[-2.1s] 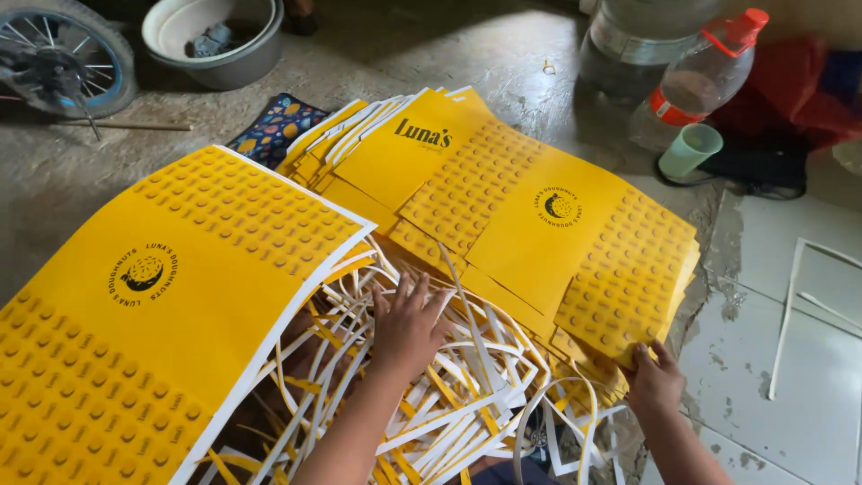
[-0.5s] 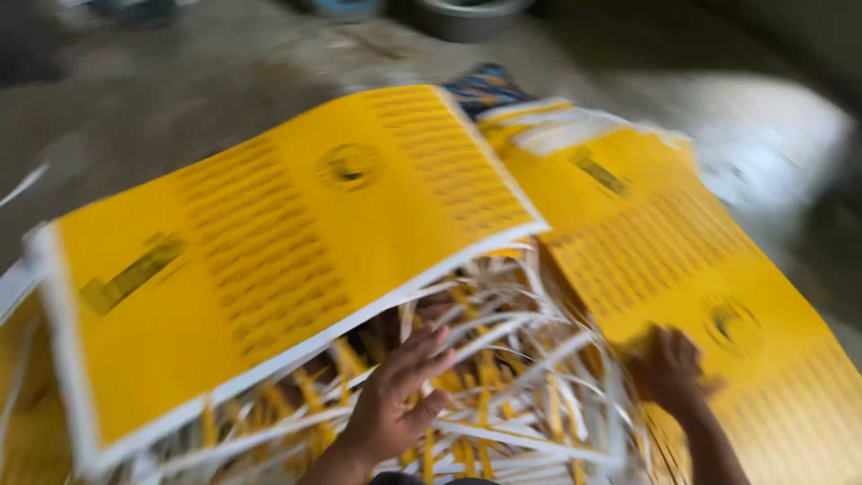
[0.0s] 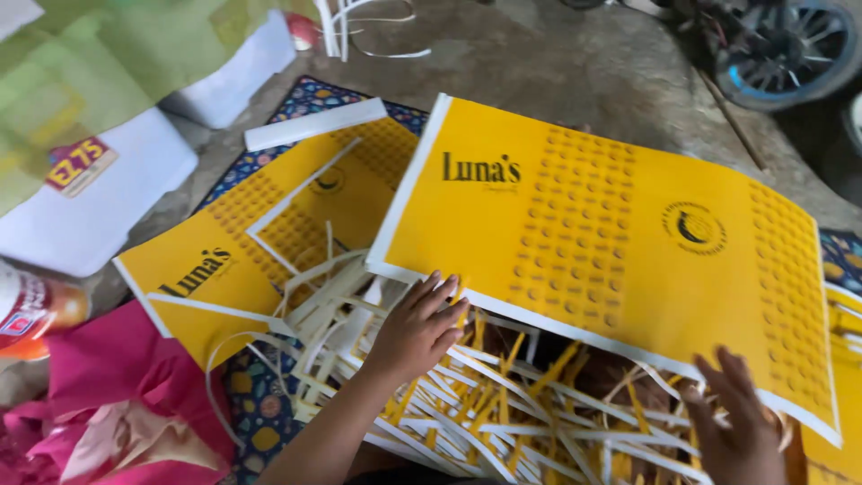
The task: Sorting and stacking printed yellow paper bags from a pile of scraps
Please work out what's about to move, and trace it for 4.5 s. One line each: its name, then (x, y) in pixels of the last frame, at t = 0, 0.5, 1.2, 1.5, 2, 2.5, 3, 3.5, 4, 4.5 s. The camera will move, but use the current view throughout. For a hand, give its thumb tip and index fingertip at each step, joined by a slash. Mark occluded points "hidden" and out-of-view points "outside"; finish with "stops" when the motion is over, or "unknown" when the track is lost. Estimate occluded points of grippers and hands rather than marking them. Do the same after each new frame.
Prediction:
yellow printed Luna's paper sheet: (626, 236) (623, 224) (636, 223) (628, 265) (610, 266) (611, 269) (609, 254) (610, 249) stops
white paper trim strip: hidden hidden hidden hidden (381, 286) (358, 266) (381, 293) (382, 295) (378, 305) (378, 309)
left hand: (460, 329)/(467, 301) (393, 317)/(394, 294) (325, 270)/(337, 239) (338, 261)/(358, 248) (377, 264)/(380, 259) (360, 266)/(367, 271) (380, 302)/(381, 315) (380, 305)/(381, 318) (377, 325)/(378, 315) (378, 339)/(366, 309)
right hand: (687, 395)/(699, 364) (538, 339)/(548, 288) (618, 337)/(610, 312) (599, 413)/(577, 382) (532, 281)/(529, 241) (516, 291)/(516, 247) (522, 266)/(523, 230) (514, 261)/(518, 232) (522, 256)/(526, 226) (518, 253)/(525, 226)

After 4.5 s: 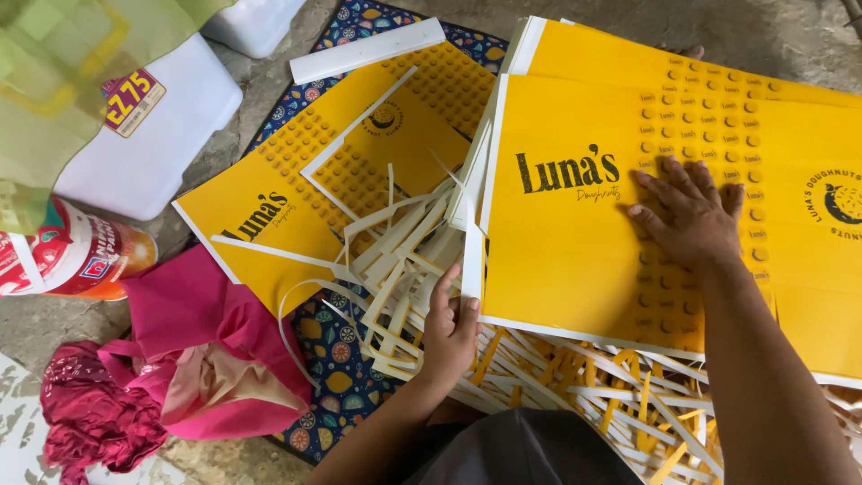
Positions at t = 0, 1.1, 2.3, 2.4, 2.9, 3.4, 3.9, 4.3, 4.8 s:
yellow printed Luna's paper sheet: (741, 202) (765, 210) (761, 241) (765, 242) (778, 246) (688, 229) (706, 239) (715, 240) (695, 209)
white paper trim strip: (471, 269) (441, 291) (729, 387) (733, 391) (727, 424) (770, 452) (764, 453) (749, 465) outside
left hand: (474, 302)/(457, 268) (447, 309)/(418, 271) (667, 242)/(667, 204) (670, 243)/(670, 204) (675, 240)/(673, 201) (557, 188)/(578, 180) (841, 304)/(820, 241) (850, 303)/(823, 238) (761, 275)/(772, 223)
right hand: (632, 208)/(638, 174) (723, 222)/(718, 207) (733, 386)/(712, 391) (735, 387)/(714, 391) (736, 418)/(704, 441) (779, 469)/(746, 454) (766, 454)/(737, 457) (750, 464)/(720, 475) outside

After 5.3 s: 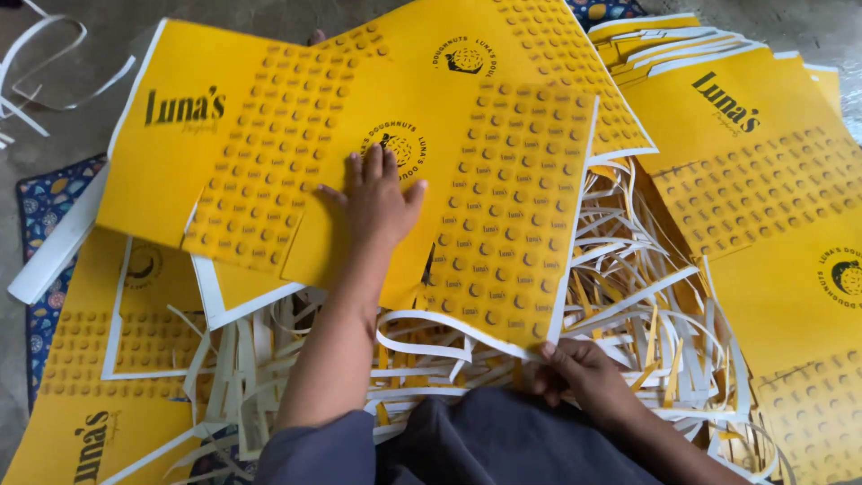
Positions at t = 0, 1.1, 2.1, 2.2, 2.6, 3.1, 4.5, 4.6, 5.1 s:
yellow printed Luna's paper sheet: (343, 168) (345, 157) (366, 143) (366, 142) (363, 141) (365, 139) (401, 116) (395, 126) (620, 113)
white paper trim strip: (532, 354) (521, 387) (530, 352) (535, 352) (553, 291) (555, 287) (625, 276) (625, 276) hidden
left hand: (421, 176)/(388, 148) (423, 191)/(392, 146) (424, 195)/(403, 154) (424, 197)/(403, 153) (424, 196)/(403, 154) (425, 197)/(404, 156) (465, 236)/(440, 180) (454, 230)/(445, 185) (602, 211)/(638, 193)
right hand: (543, 347)/(543, 378) (535, 314)/(539, 334) (578, 284)/(575, 305) (585, 282)/(581, 302) (583, 221)/(576, 234) (583, 226)/(582, 247) (663, 161)/(661, 158) (642, 149)/(637, 152) outside

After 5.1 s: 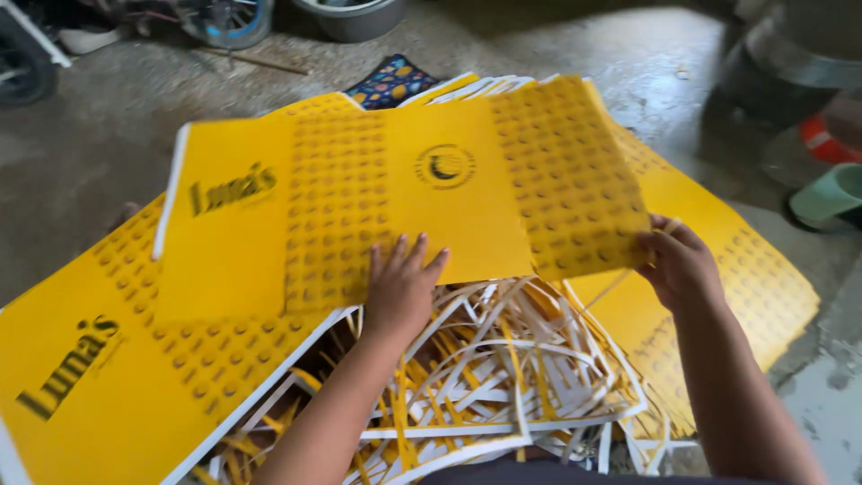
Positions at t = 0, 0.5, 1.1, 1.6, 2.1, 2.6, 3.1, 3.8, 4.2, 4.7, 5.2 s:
yellow printed Luna's paper sheet: (397, 195) (641, 211) (617, 222) (584, 222) (584, 222) hidden hidden hidden hidden hidden hidden
yellow printed Luna's paper sheet: (229, 344) (229, 344) (229, 344) (229, 344) (149, 299) (125, 316) (25, 351) (158, 298) (143, 307) (118, 322) (127, 332)
white paper trim strip: hidden hidden hidden hidden hidden hidden hidden hidden hidden (65, 470) outside
left hand: (423, 279)/(447, 251) (558, 292)/(572, 271) (559, 317)/(561, 285) (469, 299)/(470, 274) outside/(108, 462) outside outside outside outside/(4, 480) outside/(14, 461) outside
right hand: (640, 238)/(648, 224) (709, 398)/(722, 385) (703, 412)/(704, 404) unknown

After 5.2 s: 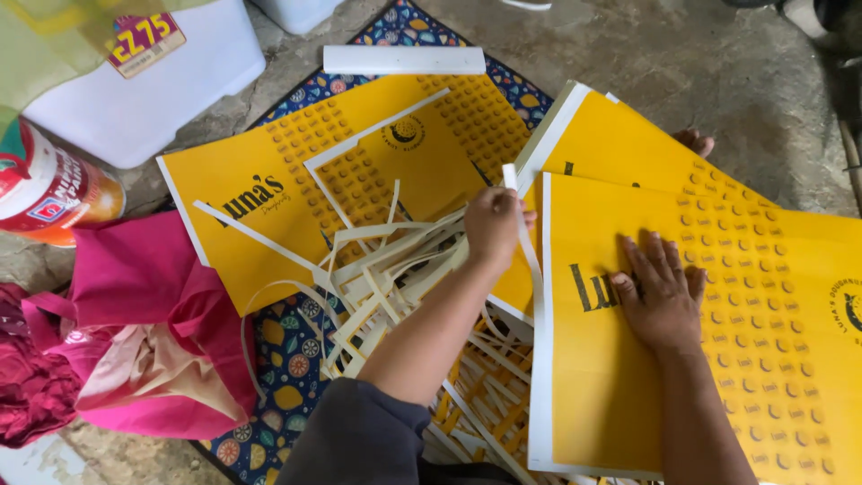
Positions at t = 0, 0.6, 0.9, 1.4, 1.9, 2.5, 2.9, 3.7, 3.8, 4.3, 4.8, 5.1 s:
yellow printed Luna's paper sheet: (774, 323) (778, 327) (782, 331) (779, 335) (791, 344) (787, 344) (789, 343) (804, 351) (802, 351) (804, 350) (824, 352) (818, 339)
white paper trim strip: (525, 236) (547, 252) (557, 265) (551, 289) (542, 335) (541, 337) (531, 338) (532, 366) (531, 367) (530, 362) (541, 314) (540, 312)
left hand: (509, 197)/(516, 195) (554, 250)/(521, 223) (557, 272)/(537, 253) (543, 301)/(540, 282) (533, 348)/(525, 348) (543, 348)/(536, 362) (532, 342)/(527, 358) (530, 414)/(525, 407) (531, 415)/(527, 406) (528, 408)/(525, 398) (532, 345)/(525, 348) (533, 343)/(526, 350)
right hand: (614, 275)/(626, 240) (621, 271)/(635, 240) (627, 268)/(642, 241) (626, 268)/(641, 245) (632, 264)/(647, 245) (640, 307)/(650, 279) (633, 319)/(649, 288) (637, 316)/(655, 285) (636, 315)/(654, 285) (636, 311)/(655, 282) (612, 309)/(641, 277) (614, 296)/(640, 266)

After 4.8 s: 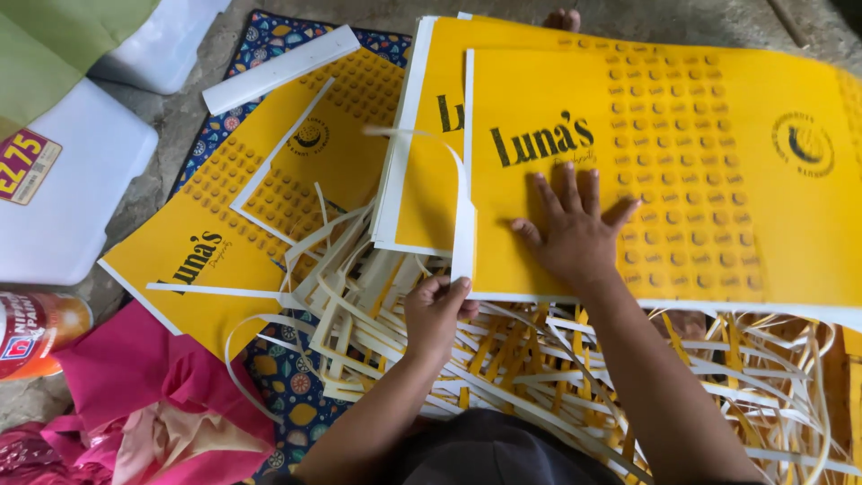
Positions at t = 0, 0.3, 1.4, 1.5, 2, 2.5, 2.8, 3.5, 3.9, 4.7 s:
yellow printed Luna's paper sheet: (721, 168) (710, 158) (692, 196) (693, 194) (702, 190) (704, 194) (685, 202) (654, 213) (654, 207) (593, 202)
white paper trim strip: (463, 249) (461, 249) (556, 302) (555, 299) (557, 297) (572, 311) (593, 320) (613, 341) (612, 358) (659, 364)
left hand: (465, 281)/(463, 286) (465, 279)/(464, 288) (531, 218)/(535, 179) (577, 205)/(587, 172) (594, 203)/(598, 169) (598, 203)/(599, 167) (571, 203)/(578, 172) (681, 235)/(676, 200) (668, 226)/(670, 195) (692, 219)/(684, 177)
right hand: (516, 217)/(536, 176) (512, 204)/(531, 165) (578, 308)/(549, 321) (575, 303)/(548, 308) (572, 293)/(549, 302) (642, 329)/(607, 326) (680, 347)/(667, 350) (629, 344)/(613, 345) (630, 356)/(610, 366) (686, 373)/(660, 374)

